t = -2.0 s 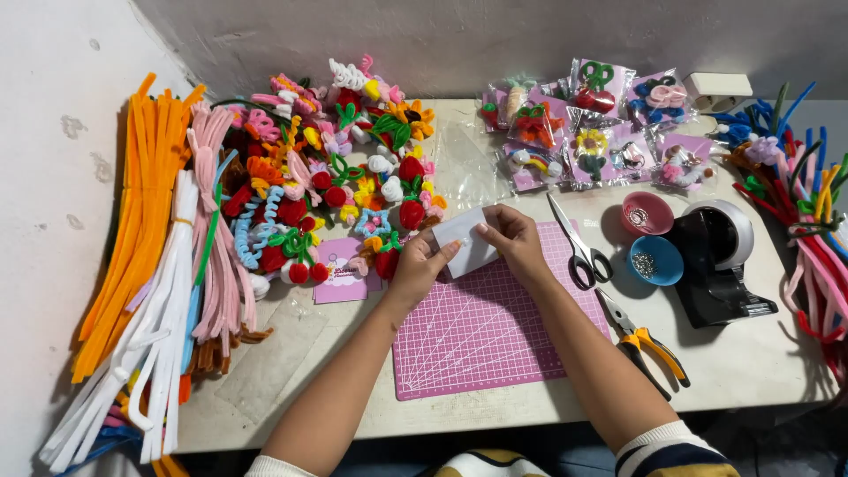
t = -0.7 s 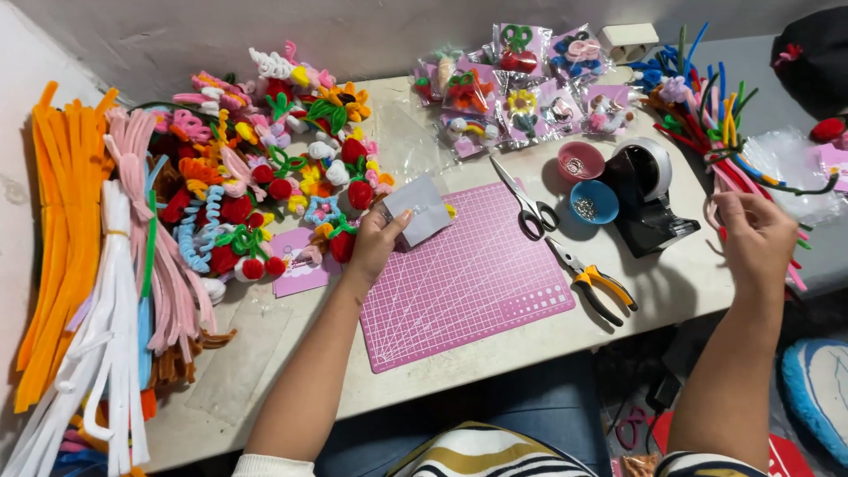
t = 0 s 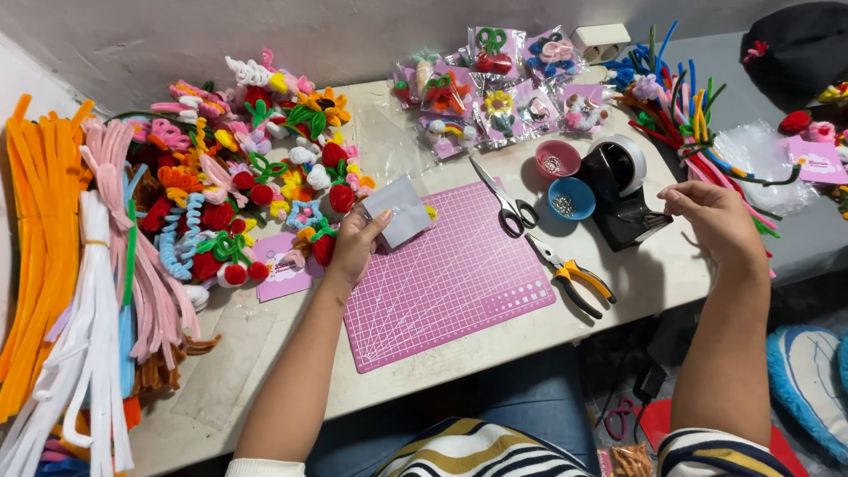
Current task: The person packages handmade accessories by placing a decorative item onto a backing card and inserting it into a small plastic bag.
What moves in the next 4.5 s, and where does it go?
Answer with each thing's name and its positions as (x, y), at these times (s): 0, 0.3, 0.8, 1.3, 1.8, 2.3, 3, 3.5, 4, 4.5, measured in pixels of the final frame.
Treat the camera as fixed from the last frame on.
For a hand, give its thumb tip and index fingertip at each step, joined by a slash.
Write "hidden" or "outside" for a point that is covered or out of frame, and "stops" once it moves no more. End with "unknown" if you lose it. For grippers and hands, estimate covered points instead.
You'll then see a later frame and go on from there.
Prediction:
right hand: (664, 193)/(661, 199) (661, 210)/(667, 184) (673, 223)/(682, 200) (667, 233)/(673, 216) (657, 223)/(654, 211) (655, 221)/(651, 215) (652, 224)/(652, 221) (655, 226)/(676, 216) (653, 232)/(683, 219) (559, 225)/(599, 202)

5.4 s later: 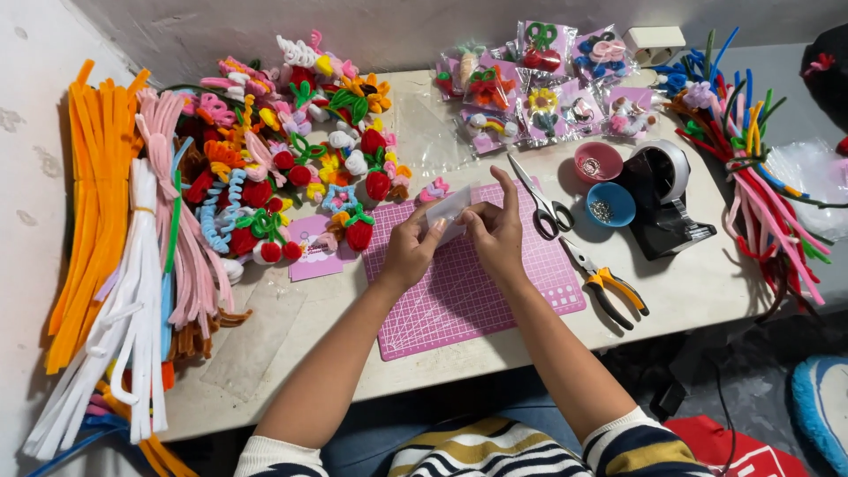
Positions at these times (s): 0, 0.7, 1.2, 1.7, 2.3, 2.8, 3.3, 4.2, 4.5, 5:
bagged orange and pink accessory on card: (448, 213) (454, 214) (444, 211) (440, 199) (465, 198) (455, 193) (462, 192) (579, 105) (581, 109) (585, 122)
left hand: (443, 226)/(451, 206) (444, 232)/(455, 210) (436, 217)/(442, 198) (446, 219)/(456, 215) (447, 218)/(440, 190) (438, 214)/(430, 190) (433, 210)/(433, 191) (477, 267)/(478, 234) (475, 267)/(478, 236) (441, 233)/(451, 223)
right hand: (465, 212)/(494, 168) (464, 215)/(500, 168) (464, 213)/(498, 170) (430, 247)/(443, 194) (481, 205)/(476, 185) (470, 207)/(471, 187) (481, 202)/(507, 168) (589, 110)/(597, 104) (592, 108)/(610, 92) (436, 196)/(418, 181)

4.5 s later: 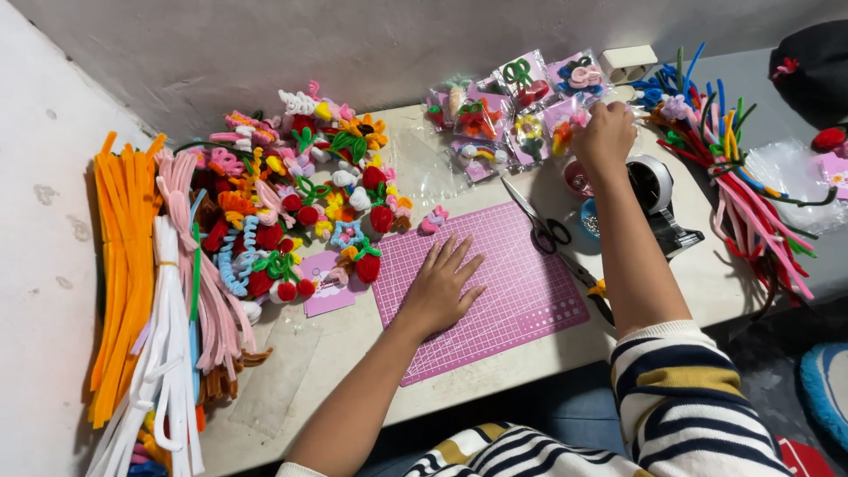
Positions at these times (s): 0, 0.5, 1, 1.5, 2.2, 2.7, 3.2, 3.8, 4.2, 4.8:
small pink pipe-cleaner flower: (433, 220) (429, 224) (453, 235) (335, 211) hidden hidden hidden hidden hidden hidden
clear plastic bag: (429, 168) (429, 168) (429, 168) (429, 168) (429, 168) (431, 169) (446, 212) (465, 238) (473, 242) (473, 253)
left hand: (482, 290)/(481, 260) (447, 261)/(456, 251) (447, 252)/(439, 229) (332, 222)/(329, 198) (374, 217)/(370, 197) (449, 195)/(436, 168) (440, 212)/(428, 201) (429, 221)/(421, 200) (446, 224)/(444, 209) (462, 238)/(458, 228)
right hand: (578, 129)/(593, 113) (439, 225)/(420, 212) (469, 229)/(459, 211) (455, 241)/(448, 211) (455, 240)/(444, 229) (456, 231)/(449, 225) (471, 205)/(462, 203) (470, 222)/(478, 167) (468, 218)/(465, 191) (467, 224)/(469, 224)

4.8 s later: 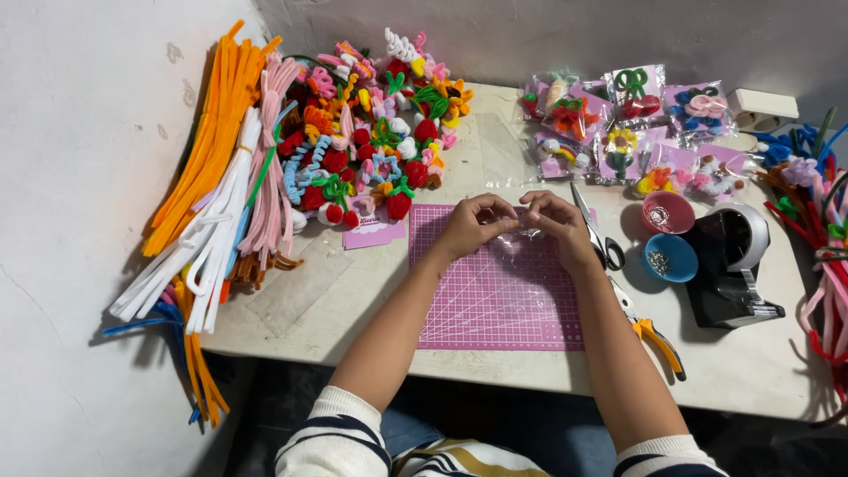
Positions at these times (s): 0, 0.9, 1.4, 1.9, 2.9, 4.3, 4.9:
clear plastic bag: (522, 242) (526, 267) (524, 268) (522, 268) (520, 272) (498, 257) (526, 290)
purple backing card: (368, 225) (368, 225) (368, 225) (368, 225) (377, 234) (488, 191) (490, 211)
red pipe-cleaner strawberry: (399, 203) (405, 181) (407, 172) (387, 184) stops
left hand: (516, 226)/(516, 214) (398, 202)/(398, 172) (380, 184)/(377, 188) (392, 233)/(381, 210) (378, 237)/(379, 216) (476, 205)/(469, 181) (483, 217)/(487, 191)
right hand: (526, 214)/(528, 216) (542, 210)/(551, 224) (539, 211)/(553, 229) (536, 215)/(549, 231) (537, 218)/(545, 232) (504, 242)/(498, 245) (508, 231)/(508, 224)

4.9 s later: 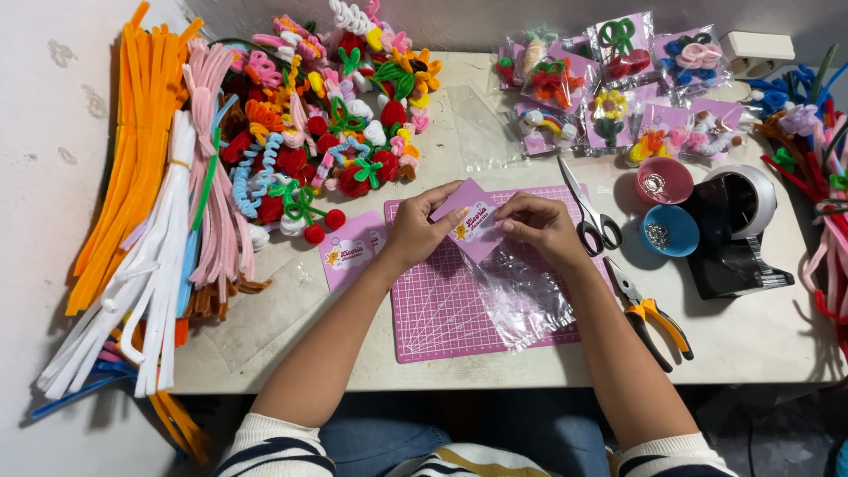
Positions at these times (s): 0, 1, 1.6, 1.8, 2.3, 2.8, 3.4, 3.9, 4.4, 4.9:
clear plastic bag: (521, 291) (497, 291) (499, 291) (501, 289) (503, 295) stops
purple backing card: (473, 220) (481, 228) (490, 240) (497, 243) (497, 246) (488, 245) (472, 246) stops
light blue coiled pipe-cleaner accessory: (256, 175) (256, 175) (256, 175) (256, 175) (256, 175) hidden hidden hidden (265, 150) (249, 149)
red pipe-cleaner cherries with green leaves: (307, 212) (307, 212) (307, 212) (307, 212) (307, 212) (307, 212) (307, 212) (307, 212) (307, 212) (280, 200)
left hand: (465, 213)/(467, 182) (447, 198)/(450, 174) (404, 177)/(400, 158) (405, 143)/(407, 126) (407, 117)/(397, 85) (291, 155)/(275, 131) (303, 169)/(276, 137) (257, 136)/(246, 144) (303, 193)/(300, 170) (271, 147)/(265, 151)
right hand: (494, 226)/(493, 217) (486, 220)/(486, 188) (488, 222)/(485, 195) (487, 220)/(484, 194) (484, 221)/(479, 196) (482, 224)/(476, 201) stops

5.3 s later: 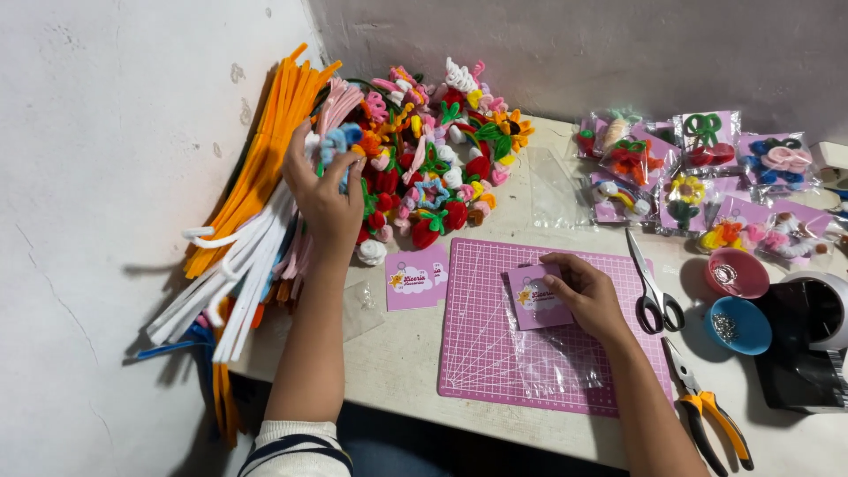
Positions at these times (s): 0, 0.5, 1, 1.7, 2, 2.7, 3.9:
clear plastic bag: (555, 352) (555, 351) (556, 352) (555, 352) (555, 352) (556, 352) (538, 346)
light blue coiled pipe-cleaner accessory: (337, 143) (436, 230) (427, 241) (417, 218) (397, 203) (410, 151) (410, 151)
red pipe-cleaner cherries with green leaves: (375, 205) (399, 213) (370, 208) (325, 210) hidden hidden (503, 258)
left hand: (355, 155)/(354, 163) (358, 161)/(369, 169) (326, 153)/(335, 154) (395, 210)/(404, 197) (367, 187)/(354, 160) (352, 191)/(335, 128) (480, 241)/(496, 231)

